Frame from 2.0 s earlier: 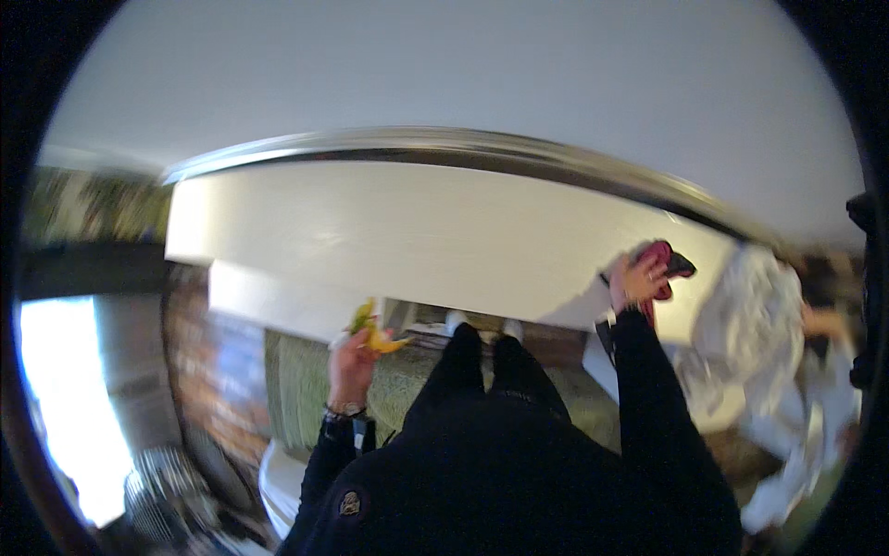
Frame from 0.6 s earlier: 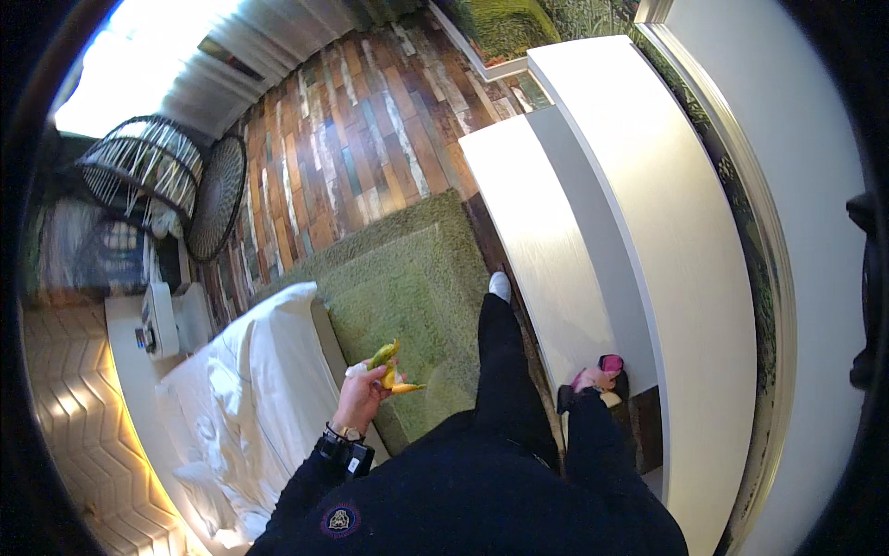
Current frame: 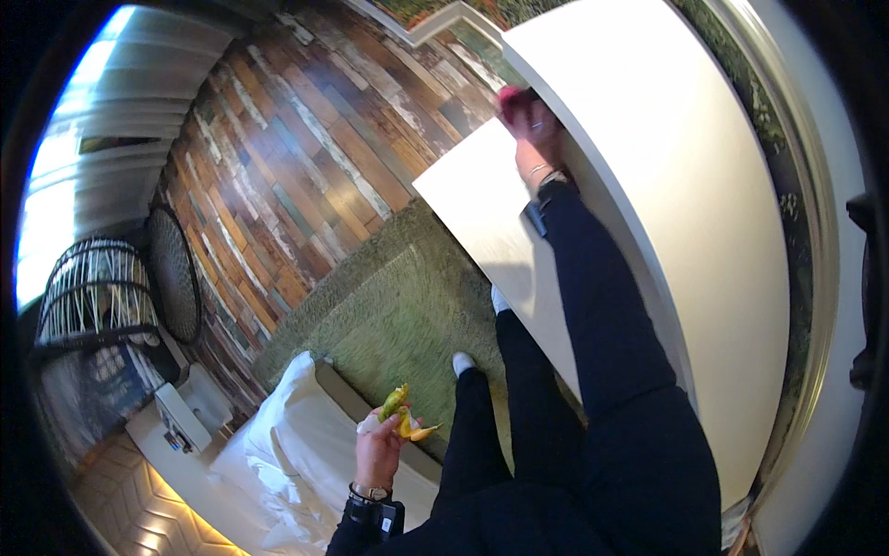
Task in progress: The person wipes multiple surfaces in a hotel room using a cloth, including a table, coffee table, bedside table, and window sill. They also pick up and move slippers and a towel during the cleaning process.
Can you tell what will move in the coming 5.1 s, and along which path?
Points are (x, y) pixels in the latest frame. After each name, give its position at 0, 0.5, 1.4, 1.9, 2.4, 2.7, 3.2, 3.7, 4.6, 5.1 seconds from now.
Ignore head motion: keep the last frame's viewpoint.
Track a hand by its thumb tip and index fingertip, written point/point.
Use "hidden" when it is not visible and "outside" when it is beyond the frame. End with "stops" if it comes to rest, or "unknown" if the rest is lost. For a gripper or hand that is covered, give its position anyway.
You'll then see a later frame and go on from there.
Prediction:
pink and dark grey cloth: (521, 108) (632, 395) (746, 249) (562, 78) (343, 40) (273, 47) (212, 62) (146, 101) (118, 34) (136, 22)
yellow-green fruit peel with white tissue: (401, 416) (401, 409) (373, 401) (295, 419) (185, 320) (152, 274) (140, 262) (114, 218) (105, 168) (97, 128)
left hand: (395, 417)/(397, 402) (394, 410)/(397, 395) (365, 403)/(367, 380) (289, 420)/(289, 402) (181, 320)/(182, 309) (147, 276)/(149, 273) (135, 268)/(140, 264) (110, 221)/(113, 223) (103, 169)/(106, 167) (96, 128)/(99, 124)
right hand: (515, 125)/(521, 106) (636, 373)/(641, 374) (718, 208)/(744, 234) (539, 102)/(549, 65) (571, 200)/(577, 197) (396, 140)/(402, 140) (209, 65)/(208, 64) (142, 102)/(142, 100) unknown

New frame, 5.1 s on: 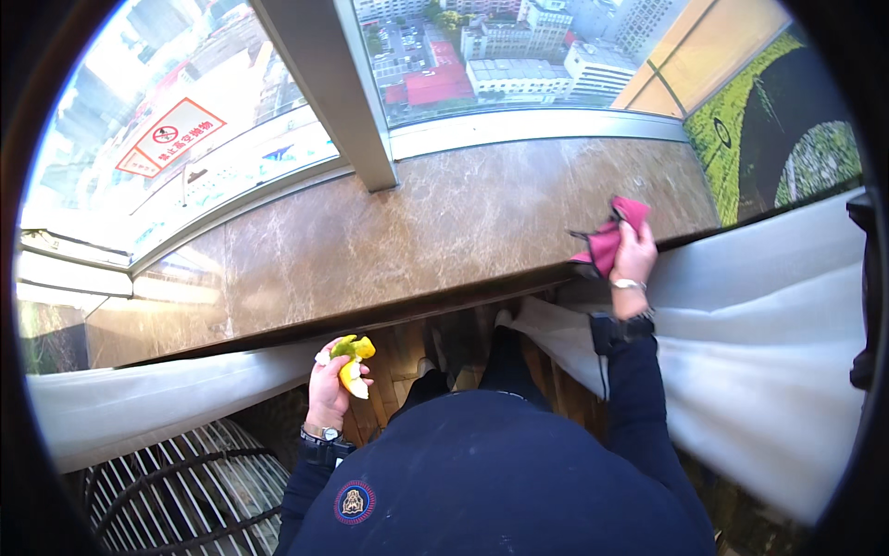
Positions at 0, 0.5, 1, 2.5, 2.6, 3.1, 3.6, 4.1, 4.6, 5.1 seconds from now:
pink and dark grey cloth: (608, 239) (433, 139) (420, 200) (413, 137) (413, 136) (413, 147) (416, 162) (447, 288) (412, 242) (650, 207)
yellow-green fruit peel with white tissue: (350, 361) (405, 372) (435, 318) (424, 353) (423, 353) (438, 343) (443, 328) (440, 339) (439, 327) (434, 352)
left hand: (346, 358)/(346, 338) (403, 368)/(394, 350) (404, 301)/(428, 293) (405, 329)/(425, 328) (404, 332)/(423, 331) (418, 323)/(441, 325) (422, 306)/(449, 307) (415, 296)/(439, 291) (418, 306)/(445, 304) (421, 330)/(441, 335)
right hand: (624, 222)/(629, 212) (417, 155)/(400, 126) (426, 225)/(398, 207) (414, 147)/(413, 121) (410, 148)/(404, 124) (409, 145)/(398, 118) (417, 163)/(407, 140) (447, 288)/(420, 278) (430, 256)/(417, 233) (635, 204)/(650, 195)

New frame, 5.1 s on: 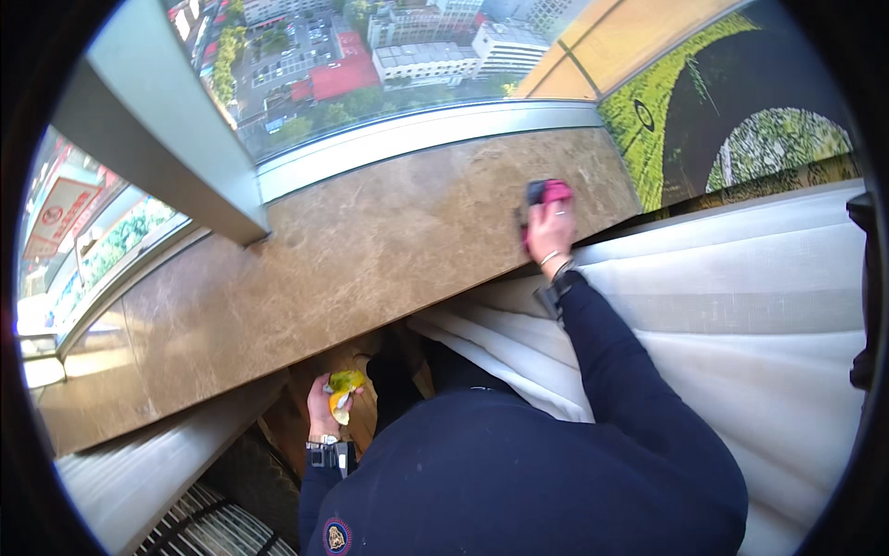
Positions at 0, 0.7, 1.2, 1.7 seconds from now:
pink and dark grey cloth: (547, 207) (597, 141) (578, 142) (318, 228)
yellow-green fruit peel with white tissue: (343, 392) (388, 381) (393, 374) (324, 415)
left hand: (326, 372)/(345, 374) (365, 362)/(384, 358) (366, 358)/(387, 350) (294, 412)/(310, 401)
right hand: (530, 208)/(547, 194) (593, 146)/(601, 144) (557, 148)/(577, 136) (320, 282)/(304, 230)

